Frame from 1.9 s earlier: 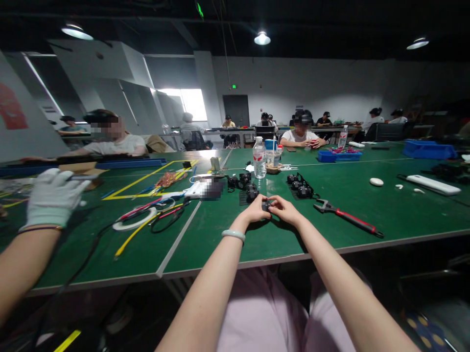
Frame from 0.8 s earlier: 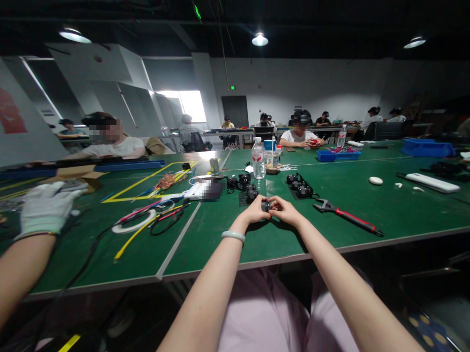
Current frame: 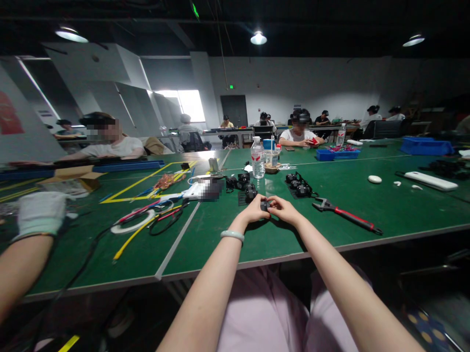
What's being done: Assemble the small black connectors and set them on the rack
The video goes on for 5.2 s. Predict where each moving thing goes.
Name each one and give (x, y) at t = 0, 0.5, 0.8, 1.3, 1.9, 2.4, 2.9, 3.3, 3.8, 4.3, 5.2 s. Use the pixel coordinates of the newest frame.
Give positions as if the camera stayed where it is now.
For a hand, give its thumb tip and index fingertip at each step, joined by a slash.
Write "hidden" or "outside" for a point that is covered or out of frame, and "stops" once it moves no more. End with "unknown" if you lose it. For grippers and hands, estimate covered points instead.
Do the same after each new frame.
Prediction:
right hand: (270, 210)/(267, 202) (269, 208)/(266, 202) (269, 205)/(265, 202) (268, 204)/(264, 202) (268, 203)/(264, 203) (269, 202)/(264, 204) (269, 201)/(265, 207) (269, 199)/(265, 206) (270, 204)/(269, 199) (271, 212)/(268, 202) (269, 208)/(266, 202)

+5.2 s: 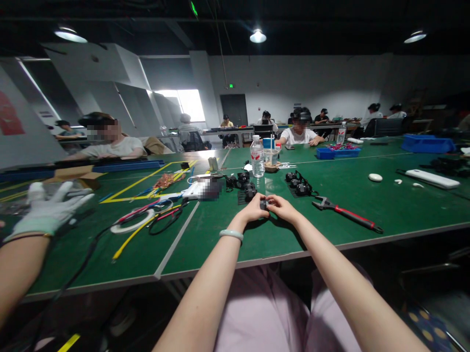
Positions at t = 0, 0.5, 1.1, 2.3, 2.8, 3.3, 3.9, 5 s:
right hand: (269, 208)/(266, 201) (268, 204)/(264, 199) (268, 203)/(264, 201) (269, 199)/(265, 204) (268, 198)/(265, 204) (269, 197)/(268, 205) (269, 205)/(268, 201) (269, 213)/(267, 206)

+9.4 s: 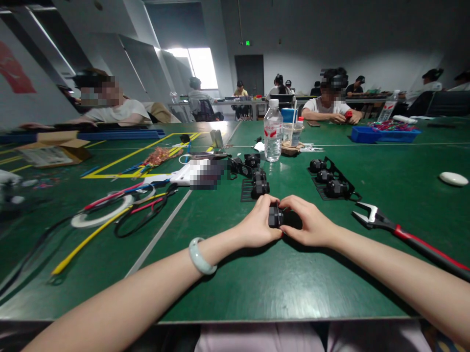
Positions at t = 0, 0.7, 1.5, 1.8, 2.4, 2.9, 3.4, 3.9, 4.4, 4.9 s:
adjustable wrench with red and black handle: (409, 238) (409, 238) (409, 238) (409, 238) (409, 238) (409, 238) (409, 238) (409, 238) (391, 232) (377, 227)
left hand: (281, 232)/(283, 207) (281, 232)/(282, 202) (283, 232)/(283, 203) (282, 231)/(282, 202) (281, 230)/(284, 202) (282, 230)/(283, 202) (281, 230)/(284, 202) (285, 231)/(283, 198) (285, 230)/(274, 195) (272, 207)/(272, 188)
right hand: (286, 230)/(279, 213) (286, 230)/(280, 214) (286, 229)/(280, 213) (286, 227)/(279, 213) (284, 224)/(278, 214) (283, 221)/(279, 215) stops

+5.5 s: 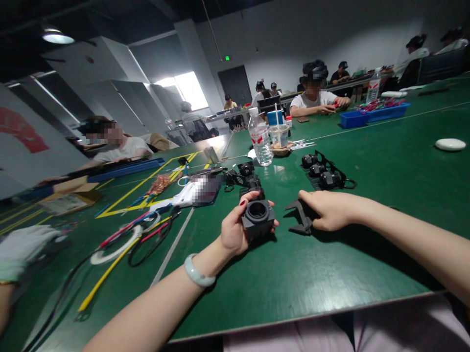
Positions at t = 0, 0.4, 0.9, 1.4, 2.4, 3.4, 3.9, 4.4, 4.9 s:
small black connector: (258, 219) (259, 224) (259, 230) (262, 235) (263, 247) (264, 246) (268, 230) (270, 232) (267, 235)
adjustable wrench with red and black handle: (338, 217) (327, 224) (324, 233) (326, 242) (328, 251) (329, 250) (334, 213) (335, 210) (337, 208)
left hand: (248, 202)/(261, 194) (252, 211)/(259, 199) (253, 217)/(260, 201) (255, 221)/(265, 208) (255, 235)/(270, 220) (256, 234)/(271, 219) (278, 236)/(271, 204) (289, 252)/(273, 206) (267, 214)/(271, 212)
right hand: (315, 222)/(305, 209) (305, 225)/(293, 212) (300, 236)/(280, 205) (285, 263)/(275, 211) (287, 270)/(277, 222) (287, 270)/(277, 222) (296, 220)/(297, 191) (300, 220)/(296, 197) (300, 216)/(299, 196)

